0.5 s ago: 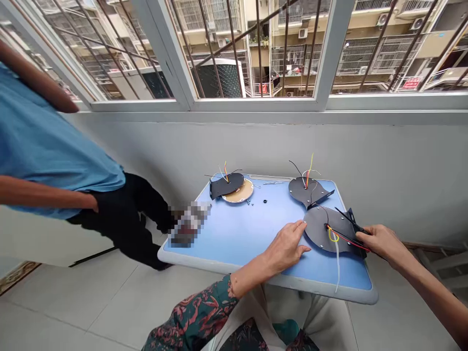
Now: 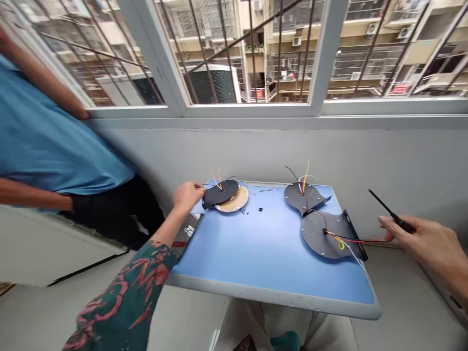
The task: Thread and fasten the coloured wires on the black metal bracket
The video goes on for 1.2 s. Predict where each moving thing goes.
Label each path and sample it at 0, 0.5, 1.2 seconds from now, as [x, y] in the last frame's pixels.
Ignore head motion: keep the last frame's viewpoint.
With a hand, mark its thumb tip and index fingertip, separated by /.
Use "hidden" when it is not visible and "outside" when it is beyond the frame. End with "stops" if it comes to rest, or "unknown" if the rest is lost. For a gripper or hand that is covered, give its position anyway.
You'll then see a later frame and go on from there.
black screwdriver: [395, 217] [323, 176] [252, 188]
left hand: [209, 188]/[207, 189] [226, 187]/[220, 185] [229, 182]/[227, 182]
right hand: [382, 220]/[391, 240] [306, 186]/[305, 197] [245, 197]/[251, 197]

